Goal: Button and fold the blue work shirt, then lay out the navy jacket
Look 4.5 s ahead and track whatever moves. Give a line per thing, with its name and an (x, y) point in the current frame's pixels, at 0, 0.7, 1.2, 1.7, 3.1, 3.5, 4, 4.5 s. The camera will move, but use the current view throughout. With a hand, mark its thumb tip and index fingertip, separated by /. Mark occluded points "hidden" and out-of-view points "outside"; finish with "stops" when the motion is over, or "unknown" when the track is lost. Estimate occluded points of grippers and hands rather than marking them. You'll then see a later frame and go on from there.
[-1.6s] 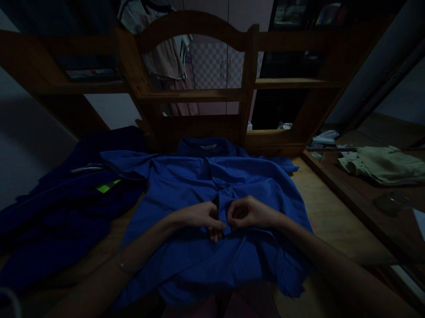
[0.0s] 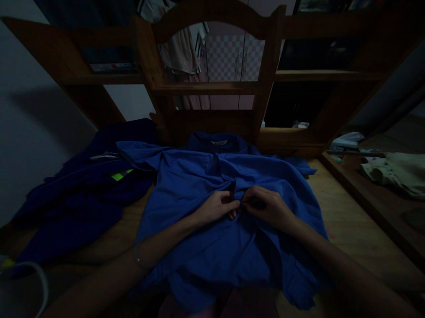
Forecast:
right hand: (246, 205)/(245, 203) (246, 202)/(245, 194) (244, 206)/(245, 202) (246, 202)/(245, 202) (245, 197)/(245, 199) (244, 198)/(245, 198) (245, 202)/(246, 203) (245, 203)/(246, 202)

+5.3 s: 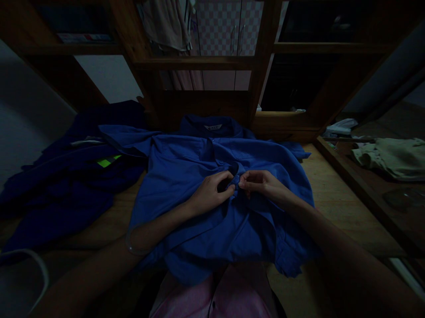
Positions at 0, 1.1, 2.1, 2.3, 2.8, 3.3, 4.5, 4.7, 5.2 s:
left hand: (234, 187)/(234, 187) (236, 184)/(235, 190) (235, 189)/(233, 197) (233, 187)/(234, 196) (232, 184)/(236, 193) (236, 188)/(236, 194) (231, 177)/(232, 182) (229, 174)/(229, 180) (236, 181)/(232, 179)
right hand: (240, 184)/(241, 186) (238, 189)/(242, 191) (242, 195)/(245, 193) (243, 195)/(246, 194) (242, 195)/(245, 194) (242, 193)/(246, 194) stops

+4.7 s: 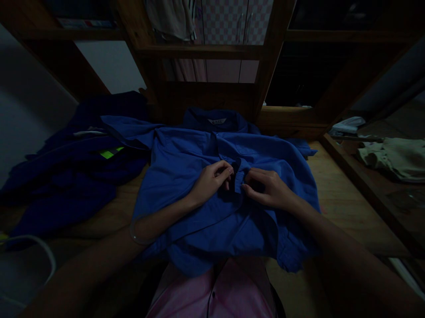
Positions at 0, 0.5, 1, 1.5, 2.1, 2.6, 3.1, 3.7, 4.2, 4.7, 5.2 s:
left hand: (233, 169)/(233, 175) (241, 176)/(236, 174) (235, 170)/(234, 177) (236, 169)/(234, 177) (241, 174)/(236, 180) (240, 173)/(236, 179) (238, 171)/(235, 178) (240, 174)/(237, 178) (238, 171)/(235, 177) (239, 179)/(236, 175) (234, 173)/(234, 176)

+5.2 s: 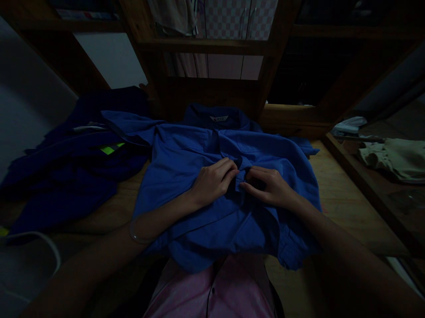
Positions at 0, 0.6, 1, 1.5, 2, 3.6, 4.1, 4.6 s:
left hand: (237, 171)/(237, 174) (235, 177)/(236, 177) (234, 178)/(235, 177) (234, 177)/(234, 177) (235, 177)/(235, 177) (241, 184)/(242, 183) (238, 176)/(234, 181) (232, 159)/(241, 157)

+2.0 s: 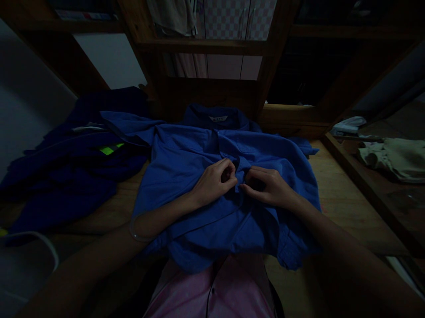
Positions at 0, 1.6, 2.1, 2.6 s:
left hand: (234, 177)/(234, 177) (240, 184)/(241, 183) (237, 176)/(233, 181) (231, 159)/(240, 157)

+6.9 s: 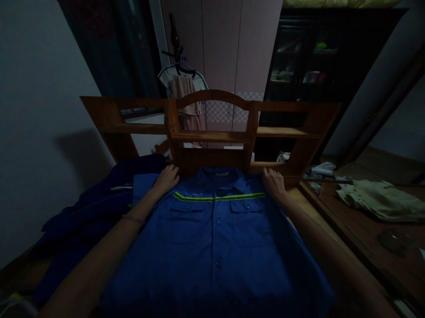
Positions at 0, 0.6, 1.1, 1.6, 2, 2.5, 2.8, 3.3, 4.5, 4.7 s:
blue work shirt: (216, 238) (214, 239) (216, 234) (216, 238) (217, 248) (217, 247) (216, 245) stops
left hand: (178, 177)/(178, 173) (192, 177)/(191, 182) (187, 171)/(184, 174) (192, 169)/(197, 162) (213, 195)/(213, 186) (234, 188)/(232, 189) (234, 190)/(236, 185) (244, 181)/(242, 184) (206, 172)/(204, 171) (205, 170)/(199, 167)
right hand: (265, 175)/(264, 173) (260, 181)/(256, 179) (262, 163)/(264, 160) (252, 179)/(253, 174) (242, 193)/(245, 184) (241, 174)/(242, 177) (246, 177)/(244, 179) (245, 182)/(245, 183) (236, 189)/(236, 177) (234, 191)/(232, 179)

